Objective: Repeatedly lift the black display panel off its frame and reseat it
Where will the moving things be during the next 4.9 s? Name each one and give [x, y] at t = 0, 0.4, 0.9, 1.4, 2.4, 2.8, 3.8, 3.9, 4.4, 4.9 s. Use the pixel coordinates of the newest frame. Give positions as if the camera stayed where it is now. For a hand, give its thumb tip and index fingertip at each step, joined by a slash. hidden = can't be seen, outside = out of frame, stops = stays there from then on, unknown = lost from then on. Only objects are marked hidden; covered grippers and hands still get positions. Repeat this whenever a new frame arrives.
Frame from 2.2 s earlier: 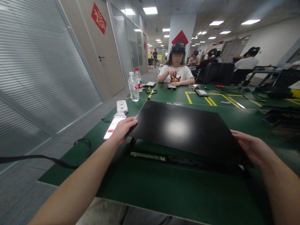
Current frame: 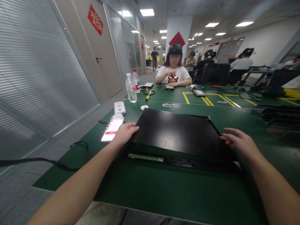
left hand: [141, 128]/[141, 127] [141, 129]/[141, 128] [141, 129]/[141, 126] [141, 129]/[139, 124] [140, 128]/[140, 125] [139, 130]/[138, 128] [141, 133]/[138, 135] [141, 133]/[138, 133] stops

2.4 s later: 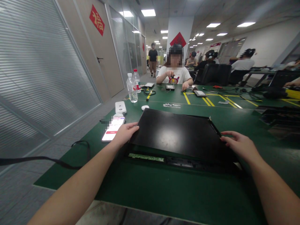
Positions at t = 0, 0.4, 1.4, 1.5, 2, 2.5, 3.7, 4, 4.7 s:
left hand: [141, 128]/[141, 125] [139, 129]/[139, 128] [142, 133]/[139, 134] [142, 133]/[139, 133] [142, 134]/[139, 132] [143, 135]/[139, 132] [142, 135]/[139, 131] [142, 134]/[138, 131] [142, 132]/[138, 129]

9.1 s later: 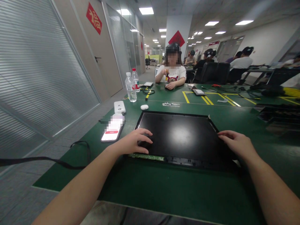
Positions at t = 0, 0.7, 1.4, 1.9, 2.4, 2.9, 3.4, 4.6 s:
left hand: [148, 153]/[152, 145] [149, 154]/[153, 147] [146, 153]/[150, 149] [143, 154]/[148, 152] [144, 154]/[147, 159] [143, 152]/[147, 160] [144, 147]/[148, 146] [135, 132]/[137, 127]

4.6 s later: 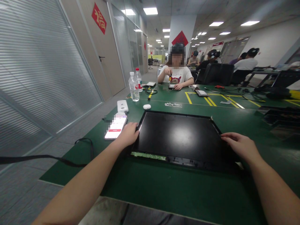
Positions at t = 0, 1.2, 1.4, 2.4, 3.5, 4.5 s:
black display panel: [179, 134] [181, 132] [181, 133] [181, 132] [181, 132] [189, 127]
left hand: [137, 131]/[139, 126] [142, 125]/[141, 120] [143, 124]/[140, 119] [144, 126]/[146, 120] [147, 126]/[147, 120] [142, 120]/[144, 115]
right hand: [223, 137]/[222, 138] [227, 137]/[225, 139] [226, 137]/[224, 139] [226, 137]/[224, 139] [225, 137]/[224, 138] [240, 130]/[237, 131]

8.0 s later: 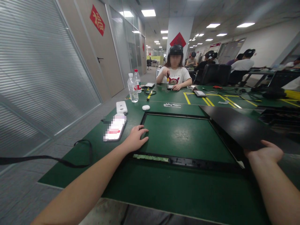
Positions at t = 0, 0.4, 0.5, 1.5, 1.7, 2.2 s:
black display panel: [245, 128] [244, 127] [245, 126] [218, 121] [207, 125] [191, 129]
left hand: [147, 138]/[148, 133] [147, 138]/[148, 133] [147, 138]/[148, 133] [138, 118]/[145, 119] [132, 115]/[143, 117] [137, 117]/[143, 113]
right hand: [259, 140]/[263, 139] [259, 139]/[265, 138] [260, 138]/[266, 137] [258, 132]/[259, 127] [258, 132]/[259, 129] [243, 136]/[247, 132]

